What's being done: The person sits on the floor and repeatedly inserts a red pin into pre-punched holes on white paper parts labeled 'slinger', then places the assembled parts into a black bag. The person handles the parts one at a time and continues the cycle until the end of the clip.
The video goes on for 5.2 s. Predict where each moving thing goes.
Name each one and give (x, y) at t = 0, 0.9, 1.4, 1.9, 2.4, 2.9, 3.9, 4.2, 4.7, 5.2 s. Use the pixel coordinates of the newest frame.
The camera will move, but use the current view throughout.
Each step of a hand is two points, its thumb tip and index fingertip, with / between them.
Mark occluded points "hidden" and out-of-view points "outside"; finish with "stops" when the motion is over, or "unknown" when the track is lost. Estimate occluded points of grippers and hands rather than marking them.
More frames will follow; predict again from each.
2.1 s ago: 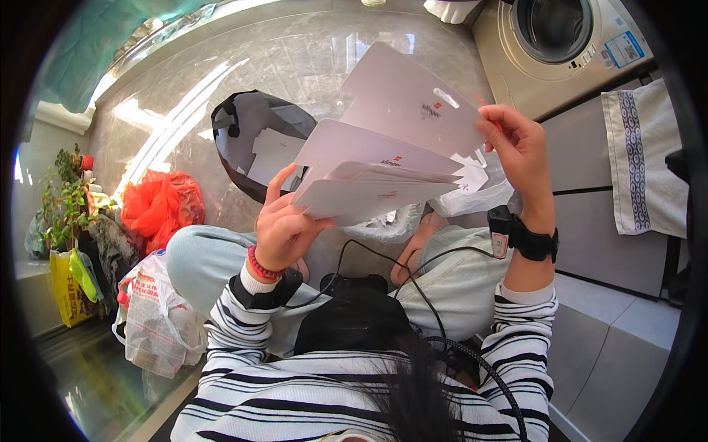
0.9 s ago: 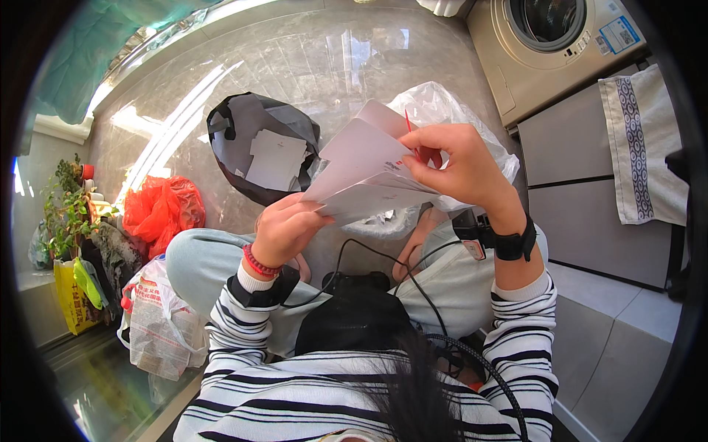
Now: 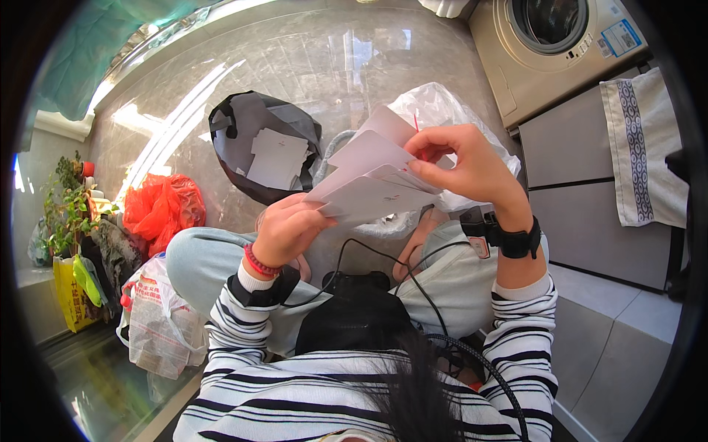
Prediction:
stack of white 'slinger' paper cards: (371, 175) (340, 155) (341, 155) (355, 170) (363, 167) (363, 161) (372, 161) stops
thin red pin: (417, 125) (422, 114) (410, 123) (411, 103) (360, 135) (349, 165) (361, 157) stops
left hand: (326, 225)/(325, 223) (315, 192)/(295, 182) (309, 182)/(297, 165) (333, 186)/(327, 175) (339, 185)/(337, 170) (338, 182)/(334, 169) (346, 186)/(341, 164) (344, 189)/(343, 170) (345, 189)/(343, 165) (346, 189)/(342, 164)
right hand: (416, 165)/(407, 156) (402, 147)/(399, 123) (400, 161)/(400, 151) (386, 138)/(386, 111) (361, 164)/(350, 146) (355, 169)/(364, 172) (367, 160)/(371, 166) stops

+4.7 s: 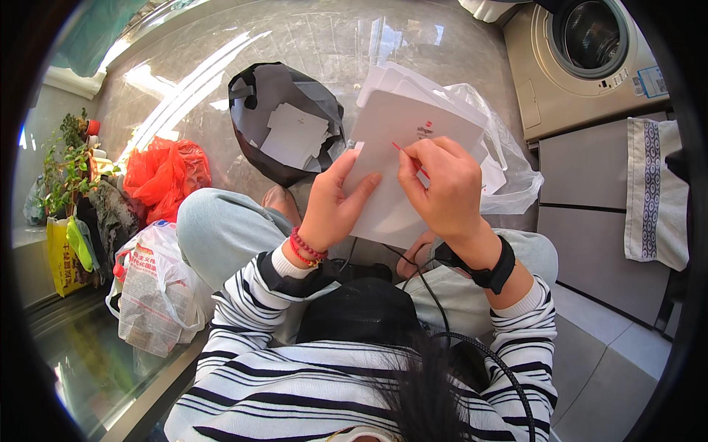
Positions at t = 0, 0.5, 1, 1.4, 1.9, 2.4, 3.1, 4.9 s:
stack of white 'slinger' paper cards: (409, 155) (411, 155) (405, 151) (404, 151) (402, 159) (404, 185) (402, 192) (389, 155)
thin red pin: (400, 149) (400, 148) (387, 159) (389, 158) (405, 149) (415, 143) (397, 147) (427, 139)
left hand: (376, 179)/(377, 154) (377, 180)/(376, 153) (373, 177)/(370, 159) (373, 179)/(371, 158) (375, 180)/(373, 147) (384, 198)/(387, 165) (381, 194)/(378, 165) (363, 169)/(361, 155)
right hand: (407, 156)/(410, 158) (405, 154)/(409, 157) (396, 166)/(402, 164) (398, 164)/(402, 163) (408, 152)/(411, 155) (417, 148)/(420, 150) (402, 151)/(405, 150) (439, 146)/(439, 142)

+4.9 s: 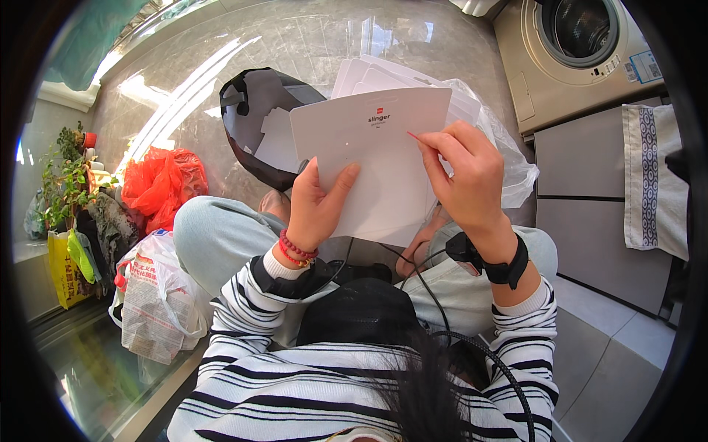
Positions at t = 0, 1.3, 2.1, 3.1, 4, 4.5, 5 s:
stack of white 'slinger' paper cards: (378, 155) (384, 152) (382, 148) (387, 166) (369, 143) (370, 143) (376, 145)
thin red pin: (415, 137) (415, 138) (416, 144) (455, 110) (405, 143) stops
left hand: (353, 170)/(351, 156) (355, 174)/(358, 164) (348, 170)/(347, 161) (353, 176)/(354, 160) (337, 160)/(335, 147) (338, 161)/(336, 148) (343, 168)/(344, 160)
right hand: (428, 143)/(427, 139) (429, 147)/(427, 143) (423, 150)/(429, 149) (466, 113)/(456, 119) (412, 151)/(416, 150) stops

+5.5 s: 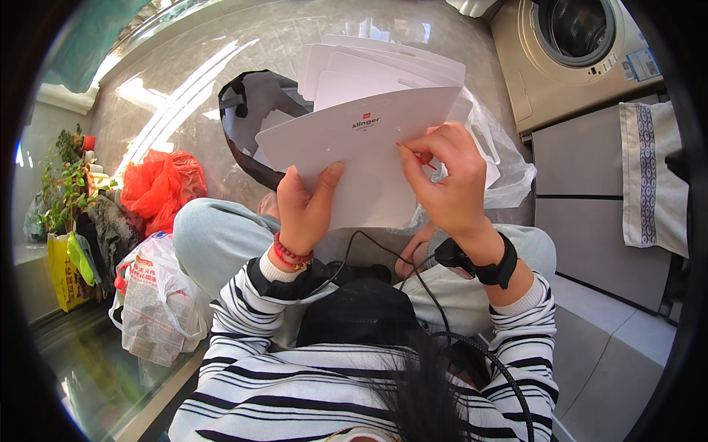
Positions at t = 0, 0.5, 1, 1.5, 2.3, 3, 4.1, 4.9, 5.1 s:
stack of white 'slinger' paper cards: (371, 138) (341, 130) (364, 139) (358, 138) (372, 140) (353, 132) (406, 168) (399, 199) (395, 202)
thin red pin: (402, 145) (400, 146) (387, 171) (415, 187) hidden hidden (477, 145) hidden hidden
left hand: (336, 166)/(335, 158) (315, 154)/(310, 143) (334, 164)/(331, 150) (332, 159)/(329, 147) (349, 177)/(334, 154) (324, 165)/(290, 115) (350, 195)/(346, 168) (307, 223)/(316, 217) (305, 225)/(317, 222)
right hand: (410, 153)/(412, 152) (410, 157)/(415, 159) (402, 181)/(406, 180) (430, 184)/(434, 183) (448, 160)/(448, 156) (566, 111)/(565, 111) (484, 143)/(480, 144) (445, 180)/(433, 174) (446, 181)/(437, 173)

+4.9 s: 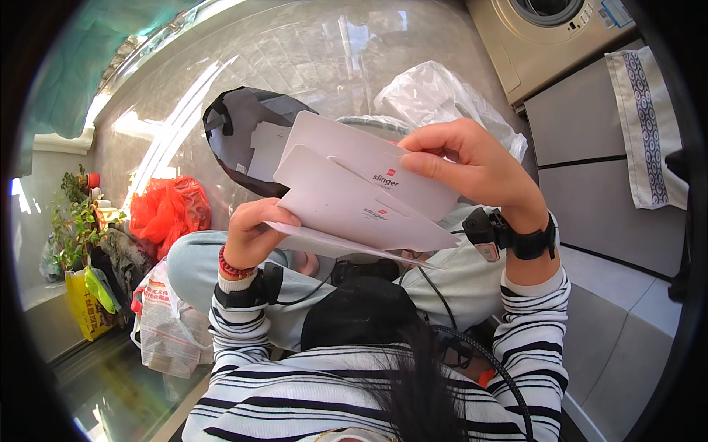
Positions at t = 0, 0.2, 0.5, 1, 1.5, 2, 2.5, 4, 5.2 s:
stack of white 'slinger' paper cards: (367, 193) (363, 196) (367, 197) (353, 185) (345, 171) (331, 214) (331, 200) (342, 159) (344, 153)
thin red pin: hidden hidden hidden hidden hidden (425, 134) (443, 152) (414, 103) (412, 78)
left hand: (289, 228)/(294, 222) (287, 231)/(295, 226) (297, 222)/(298, 206) (295, 209)/(294, 196) (280, 214)/(278, 209) (287, 230)/(271, 218) (284, 224)/(265, 211) (297, 210)/(293, 201) (322, 187)/(309, 159)
right hand: (404, 167)/(394, 162) (406, 167)/(397, 160) (403, 160)/(392, 147) (395, 135)/(390, 132) (400, 157)/(399, 157) (406, 188)/(417, 167) (410, 173)/(421, 167) (398, 142)/(397, 128) (390, 132)/(391, 103)

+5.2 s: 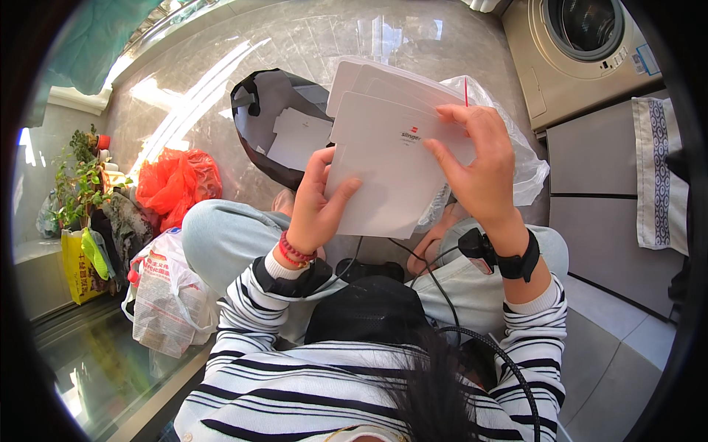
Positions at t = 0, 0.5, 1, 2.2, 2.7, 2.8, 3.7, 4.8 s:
stack of white 'slinger' paper cards: (387, 152) (386, 154) (395, 152) (377, 141) (398, 160) (395, 158) (375, 138) (332, 147)
thin red pin: (466, 93) (454, 104) (453, 97) (437, 120) (447, 107) (442, 112) (450, 125) hidden
left hand: (357, 182)/(347, 152) (355, 181)/(329, 131) (357, 188)/(344, 144) (343, 157)/(342, 150) (363, 178)/(364, 166) (360, 178)/(362, 166) (318, 175)/(328, 166) (276, 151)/(256, 131)
right hand: (435, 140)/(443, 113) (428, 155)/(436, 126) (423, 151)/(432, 120) (444, 127)/(447, 124) (443, 143)/(435, 129) (440, 148)/(434, 135) (444, 167)/(437, 148) (372, 146)/(370, 138)

